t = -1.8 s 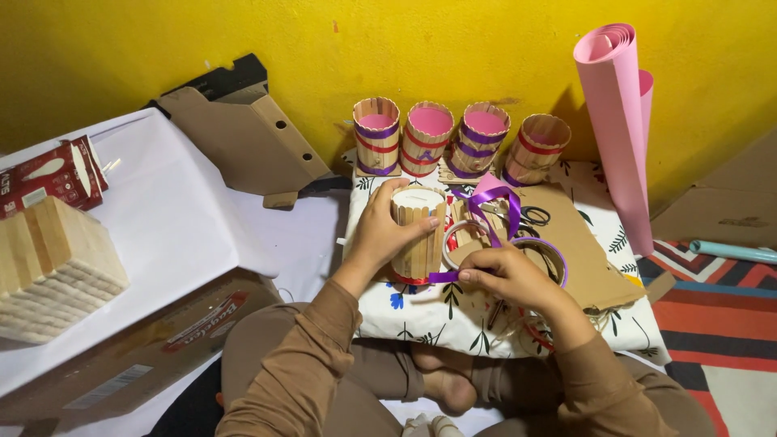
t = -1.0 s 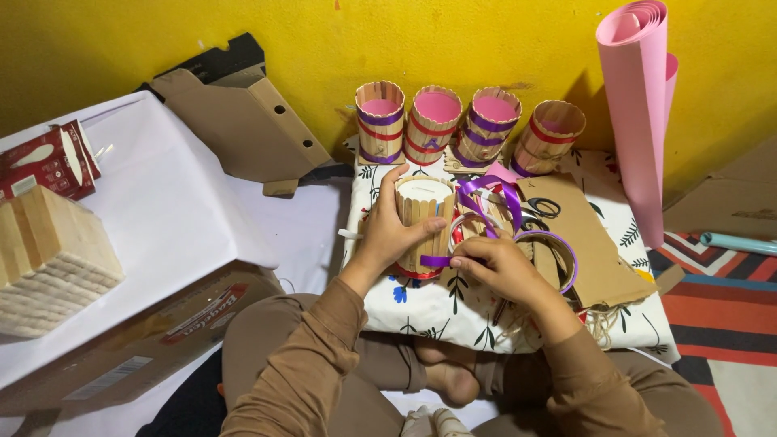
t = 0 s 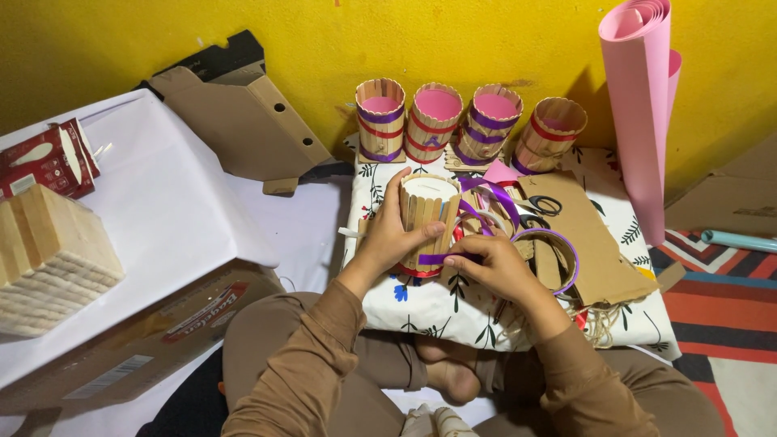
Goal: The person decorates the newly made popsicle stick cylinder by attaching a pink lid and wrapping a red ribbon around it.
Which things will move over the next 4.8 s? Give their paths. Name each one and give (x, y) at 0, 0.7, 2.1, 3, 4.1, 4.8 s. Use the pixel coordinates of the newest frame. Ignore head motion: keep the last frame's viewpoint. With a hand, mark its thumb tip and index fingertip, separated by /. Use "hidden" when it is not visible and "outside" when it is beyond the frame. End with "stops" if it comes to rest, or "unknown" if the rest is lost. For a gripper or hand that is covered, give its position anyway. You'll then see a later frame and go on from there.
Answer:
popsicle stick cylinder with white lid: (427, 223) (427, 223) (426, 220) (393, 225) (397, 245) (396, 249)
left hand: (448, 231)/(409, 169) (450, 231)/(410, 170) (436, 267)/(398, 171) (408, 270)/(390, 192) (395, 287)/(415, 232) (389, 287)/(412, 219)
right hand: (447, 262)/(447, 259) (442, 261)/(448, 259) (441, 262)/(446, 261) (449, 248)/(459, 252) (435, 261)/(442, 262) (435, 273)/(441, 277)

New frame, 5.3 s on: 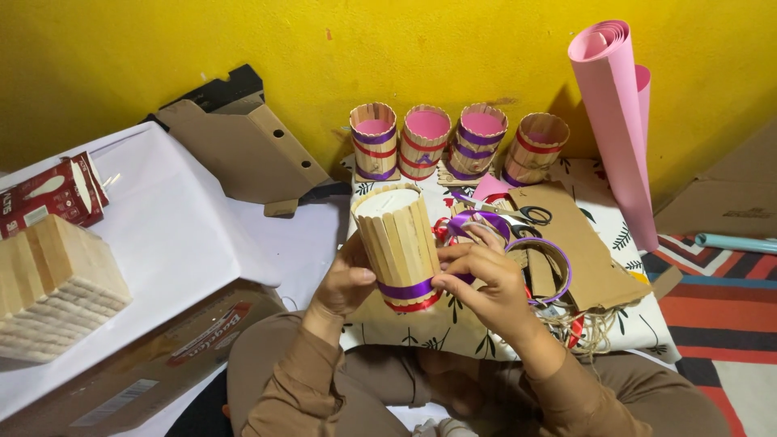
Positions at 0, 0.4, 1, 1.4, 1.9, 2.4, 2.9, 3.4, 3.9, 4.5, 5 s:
popsicle stick cylinder with white lid: (397, 246) (385, 252) (388, 251) (388, 255) (390, 265) (393, 278) (394, 285) (402, 268) (398, 260) (392, 253) (390, 260)
left hand: (379, 277)/(386, 208) (408, 296)/(384, 224) (413, 289)/(394, 224) (412, 296)/(390, 221) (408, 308)/(395, 220) (399, 323)/(398, 236) (392, 327)/(398, 248) (394, 310)/(392, 234) (412, 297)/(403, 245) (403, 287)/(389, 227) (394, 294)/(385, 219)
right hand: (429, 281)/(443, 280) (422, 289)/(442, 287) (437, 286)/(454, 286) (439, 285)/(459, 286) (437, 295)/(452, 292) (439, 307)/(454, 300) (433, 322)/(446, 313) (436, 326)/(456, 311) (439, 315)/(465, 315) (448, 311)/(471, 308) (458, 306)/(465, 297)

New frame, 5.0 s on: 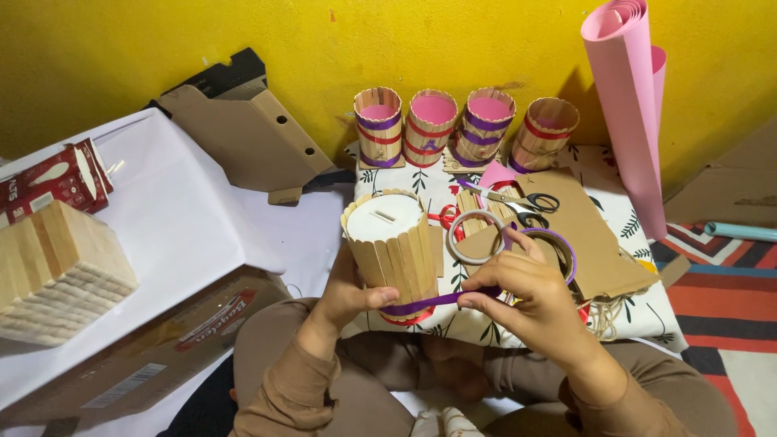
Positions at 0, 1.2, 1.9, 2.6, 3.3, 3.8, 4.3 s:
popsicle stick cylinder with white lid: (391, 255) (391, 257) (397, 245) (394, 222) (383, 235) (388, 242) (382, 236)
purple ribbon roll: (541, 259) (544, 287) (548, 312) (541, 299) (541, 291) (545, 286) (540, 292)
left hand: (395, 290)/(387, 213) (377, 277)/(424, 221) (389, 266)/(412, 218) (413, 245)/(397, 197) (406, 268)/(401, 205) (393, 275)/(394, 198) (405, 274)/(401, 210)
right hand: (461, 303)/(468, 293) (439, 285)/(446, 275) (433, 279)/(435, 252) (438, 260)/(441, 250) (439, 283)/(442, 274) (438, 280)/(442, 271) (442, 275)/(445, 269)

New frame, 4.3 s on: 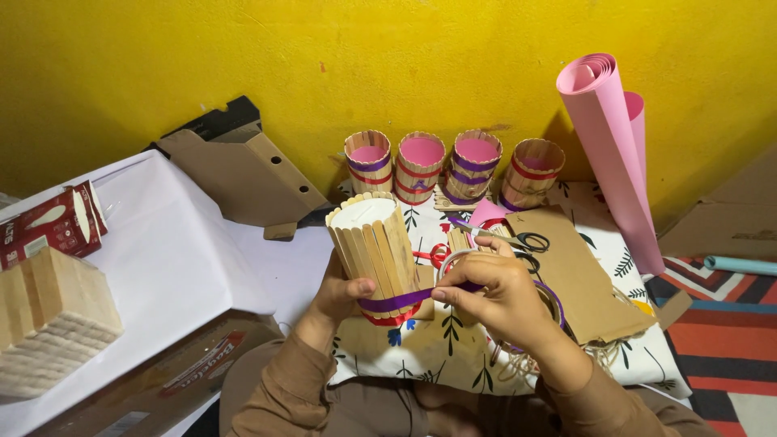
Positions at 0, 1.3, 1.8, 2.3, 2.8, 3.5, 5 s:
popsicle stick cylinder with white lid: (375, 257) (392, 274) (376, 260) (371, 262) (364, 267) (368, 266) (438, 278)
purple ribbon roll: (529, 311) (528, 316) (520, 312) (520, 328) (511, 334) (515, 334) (541, 353)
black-handled scissors: (510, 243) (510, 243) (510, 243) (497, 247) (487, 253) (503, 270) (525, 233)
left hand: (397, 294)/(395, 232) (402, 317)/(395, 242) (384, 273)/(387, 242) (365, 262)/(375, 238) (348, 262)/(366, 245) (353, 271)/(372, 245) (419, 270)/(452, 249)
right hand: (434, 295)/(437, 289) (433, 306)/(439, 299) (493, 254)/(501, 229) (525, 271)/(523, 244) (537, 268)/(527, 245) (554, 288)/(556, 240) (567, 243)/(547, 208)

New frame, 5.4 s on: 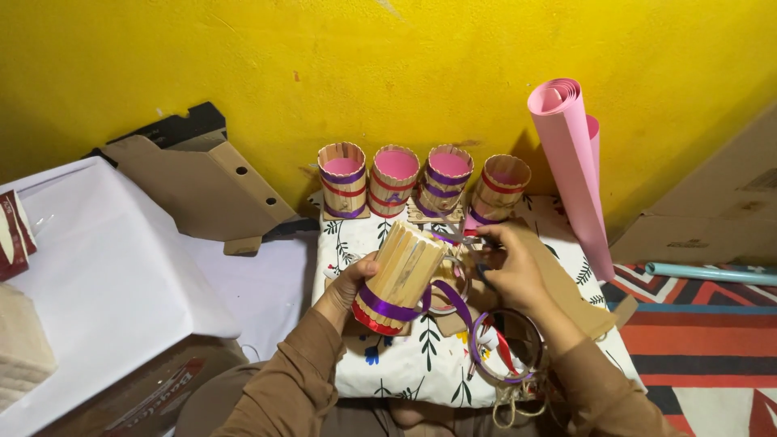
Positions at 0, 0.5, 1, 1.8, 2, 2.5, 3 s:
popsicle stick cylinder with white lid: (398, 278) (389, 278) (388, 279) (375, 261) (374, 251) (368, 235) (376, 239)
black-handled scissors: (474, 243) (483, 234) (482, 230) (508, 243) (534, 230) (514, 252) (434, 336)
white tape roll: (447, 285) (470, 270) (470, 263) (485, 258) (508, 259) (495, 276) (502, 275)
left hand: (382, 271)/(412, 247) (372, 266)/(402, 241) (365, 249)/(395, 229) (355, 236)/(388, 220) (352, 236)/(385, 222) (344, 232)/(377, 211) (354, 235)/(388, 216)
right hand: (467, 270)/(481, 226) (469, 265)/(480, 222) (469, 259)/(478, 224) (486, 253)/(507, 224) (518, 254)/(538, 227) (495, 280)/(520, 247) (413, 360)/(436, 335)

